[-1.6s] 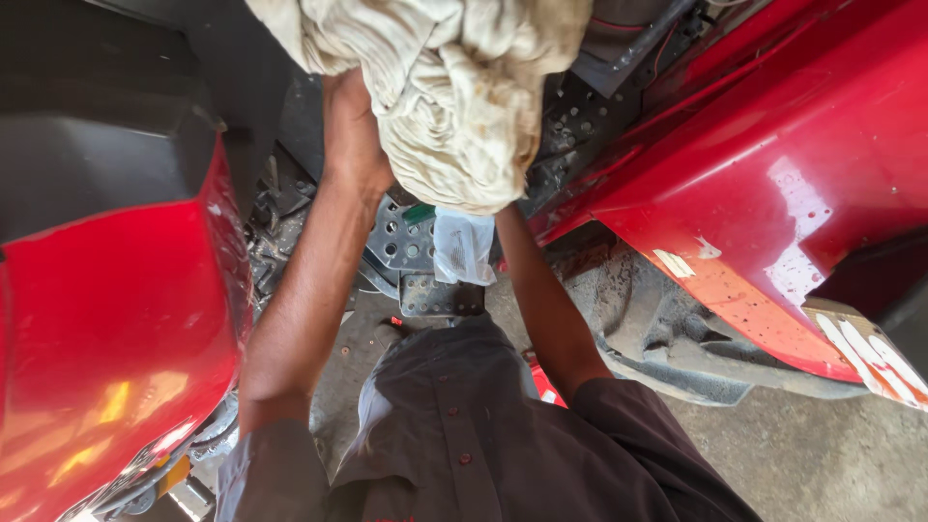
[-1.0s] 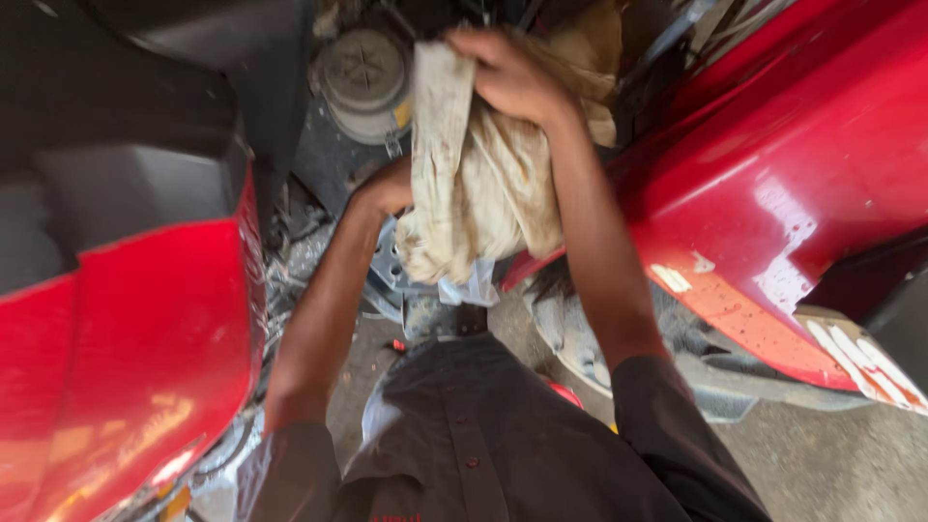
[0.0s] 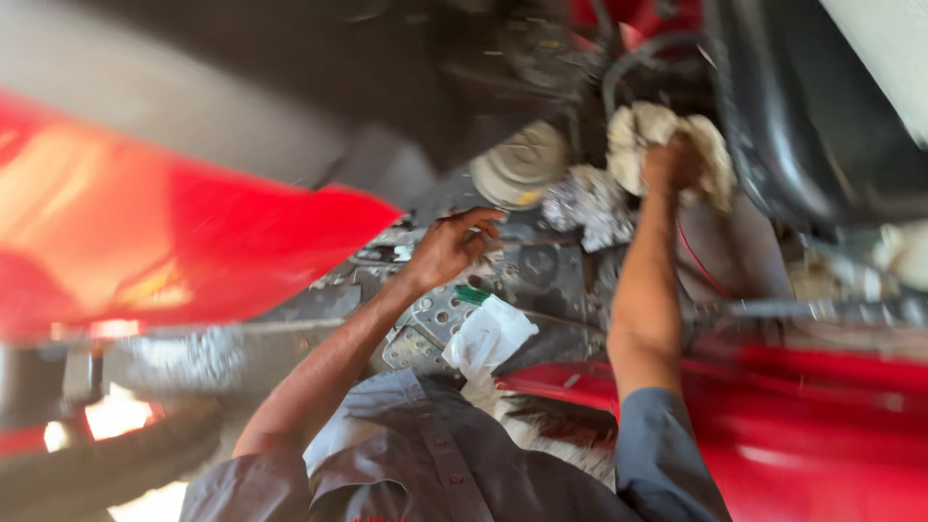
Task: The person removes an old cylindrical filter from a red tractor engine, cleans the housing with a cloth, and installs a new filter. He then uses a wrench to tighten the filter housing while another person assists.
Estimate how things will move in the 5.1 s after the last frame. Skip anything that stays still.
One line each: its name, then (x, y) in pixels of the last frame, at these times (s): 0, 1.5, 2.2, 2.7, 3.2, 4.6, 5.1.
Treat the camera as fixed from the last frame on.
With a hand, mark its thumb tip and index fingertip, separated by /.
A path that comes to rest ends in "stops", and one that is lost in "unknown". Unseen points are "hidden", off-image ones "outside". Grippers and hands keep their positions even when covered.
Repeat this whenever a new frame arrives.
left hand: (482, 239)/(498, 212) outside outside outside outside outside outside
right hand: (657, 140)/(673, 134) outside outside outside outside outside outside

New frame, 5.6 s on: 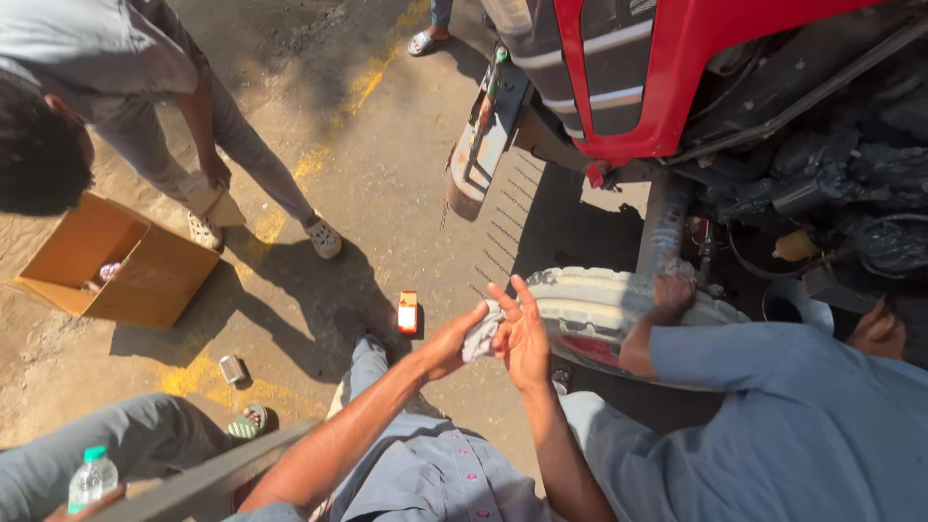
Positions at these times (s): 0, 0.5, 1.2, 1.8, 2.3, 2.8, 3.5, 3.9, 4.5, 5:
small white rag: (481, 334) (347, 94) outside outside outside outside outside outside hidden hidden
left hand: (484, 303)/(509, 320) (337, 102)/(342, 94) outside/(284, 5) outside outside outside outside outside outside (900, 47)/(903, 48)
right hand: (537, 312)/(516, 283) (392, 82)/(398, 90) outside outside outside outside outside outside outside (785, 164)/(784, 169)

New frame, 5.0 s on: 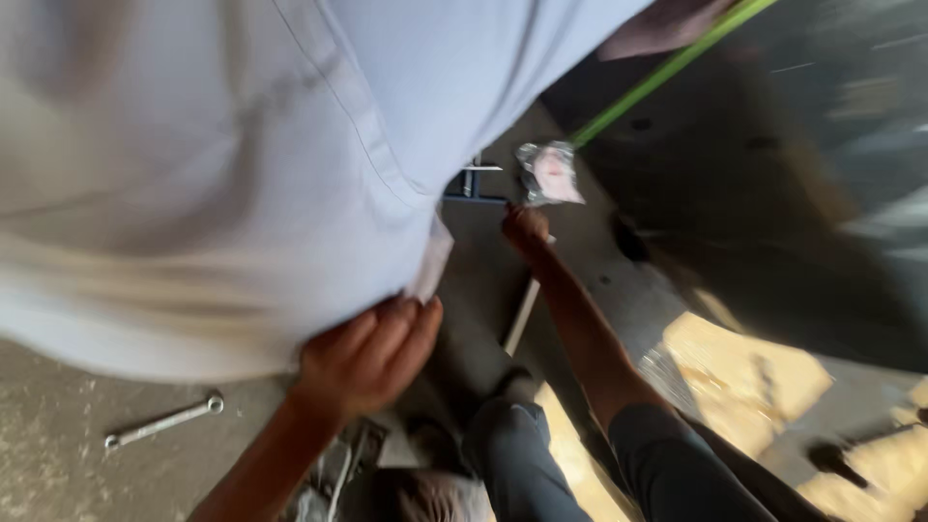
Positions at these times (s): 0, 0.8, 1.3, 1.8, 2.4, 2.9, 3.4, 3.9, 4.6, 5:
ring wrench with yellow band: hidden (506, 121) (511, 161) (507, 323) hidden hidden hidden outside outside outside
left hand: (427, 315)/(434, 302) (401, 285)/(411, 265) (403, 283)/(417, 272) (423, 318)/(422, 295) outside unknown
right hand: (505, 214)/(504, 206) (492, 145)/(493, 148) (511, 172)/(508, 172) (496, 367)/(500, 366) unknown

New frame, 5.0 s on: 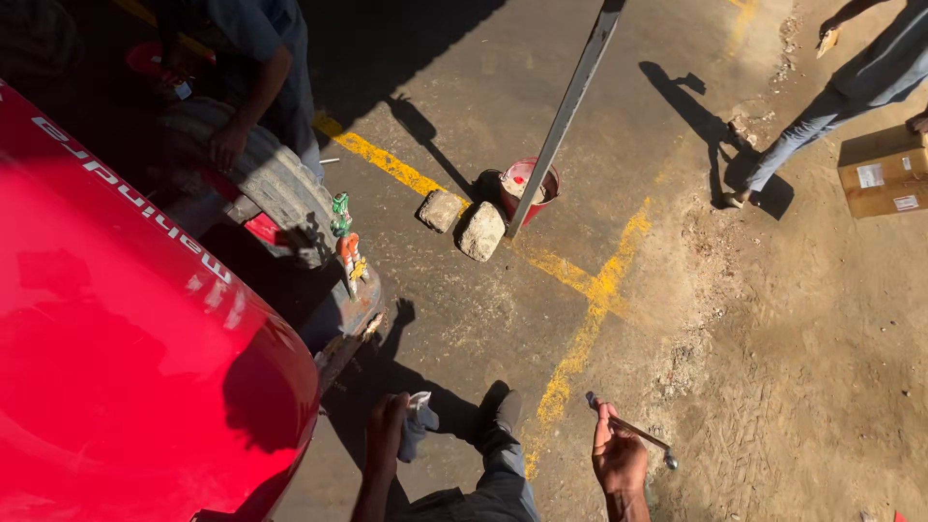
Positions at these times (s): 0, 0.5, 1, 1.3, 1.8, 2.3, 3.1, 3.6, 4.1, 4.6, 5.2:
small white rag: (415, 422) (451, 259) (340, 128) (273, 115) (153, 149) hidden hidden hidden hidden hidden hidden
ring wrench with yellow band: (632, 429) (488, 169) (395, 108) (337, 77) (131, 39) (83, 48) (11, 60) outside outside outside outside
left hand: (407, 392)/(405, 411) (428, 234)/(426, 224) (313, 116)/(326, 112) (239, 113)/(233, 106) (110, 151)/(92, 141) (16, 163)/(20, 168) outside/(1, 118) outside outside outside outside
right hand: (618, 415)/(610, 399) (485, 171)/(480, 187) (391, 103)/(386, 110) (329, 73)/(325, 81) (129, 35)/(132, 46) (116, 79)/(110, 87) outside outside outside outside outside

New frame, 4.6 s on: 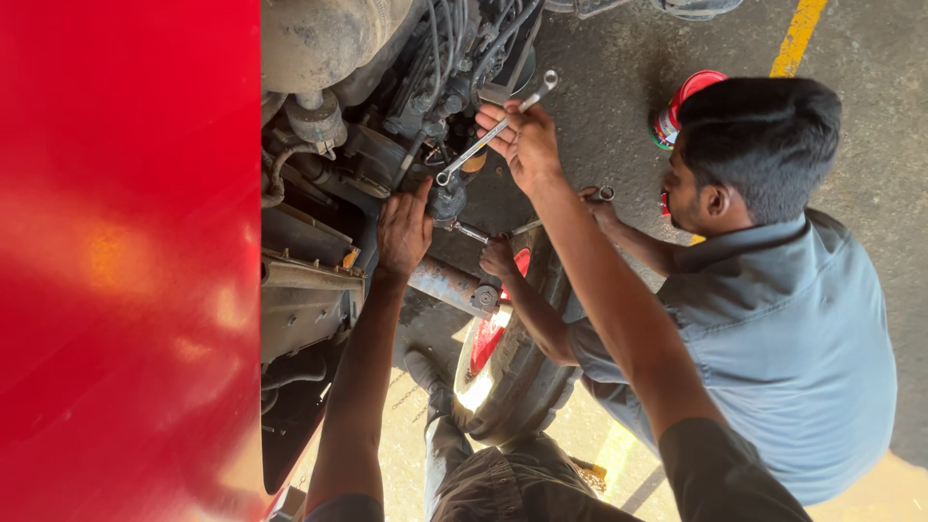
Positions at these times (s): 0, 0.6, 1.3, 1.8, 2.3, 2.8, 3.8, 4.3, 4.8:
small white rag: hidden hidden hidden hidden hidden hidden (467, 223) (460, 201) (427, 247)
ring wrench with yellow band: (497, 128) (507, 160) (474, 225) (505, 187) (505, 161) (478, 225) (527, 328) (567, 347) (549, 339)
left hand: (423, 212)/(426, 177) (427, 208)/(443, 185) (426, 215)/(427, 173) (425, 213)/(438, 186) (426, 213)/(424, 172) (424, 212)/(425, 176) (436, 233)/(437, 218) (451, 214)/(449, 196) (395, 236)/(410, 215)
right hand: (516, 108)/(508, 106) (521, 152)/(516, 143) (459, 206)/(451, 206) (473, 188)/(466, 189) (466, 172)/(465, 174) (455, 198)/(453, 201) (519, 298)/(508, 303) (561, 314)/(548, 320) (541, 309)/(530, 316)

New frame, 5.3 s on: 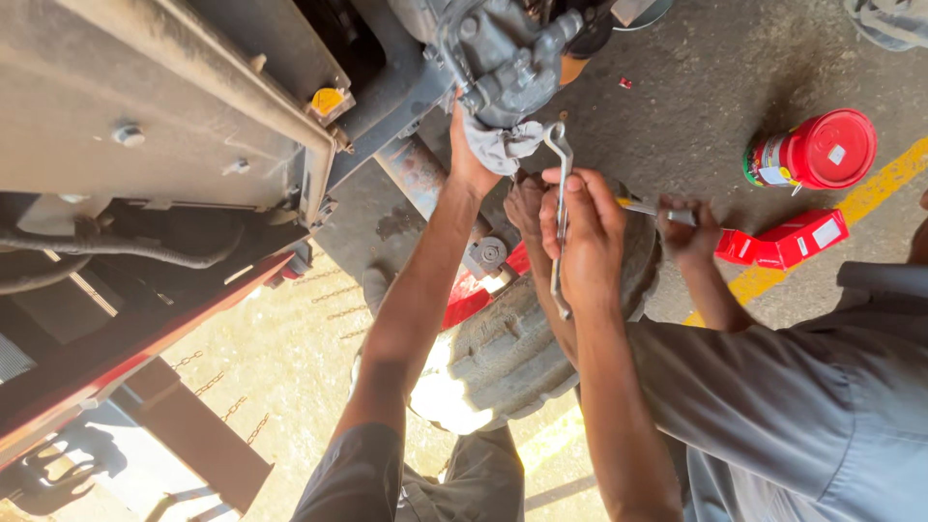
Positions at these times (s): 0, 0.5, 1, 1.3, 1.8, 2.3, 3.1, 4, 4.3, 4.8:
small white rag: (500, 144) (498, 144) (474, 170) (471, 163) (461, 157) (468, 155) stops
ring wrench with yellow band: (560, 218) (607, 149) (653, 57) (640, 72) (626, 101) (570, 125) (568, 139) (601, 121) (606, 49) (600, 114)
left hand: (459, 87)/(513, 87) (454, 85)/(513, 100) (433, 94)/(473, 109) (471, 72)/(467, 89) (491, 71)/(483, 103) (494, 63)/(477, 101) (488, 61)/(467, 115) (489, 71)/(472, 93) (486, 58)/(472, 101) (486, 58)/(466, 103)
right hand: (573, 177)/(550, 175) (602, 116)/(584, 121) (576, 44)/(576, 68) (568, 48)/(570, 64) (579, 66)/(569, 79) (548, 66)/(548, 88) (549, 80)/(543, 98) (578, 72)/(571, 85) (588, 64)/(582, 82) (571, 72)/(564, 86)

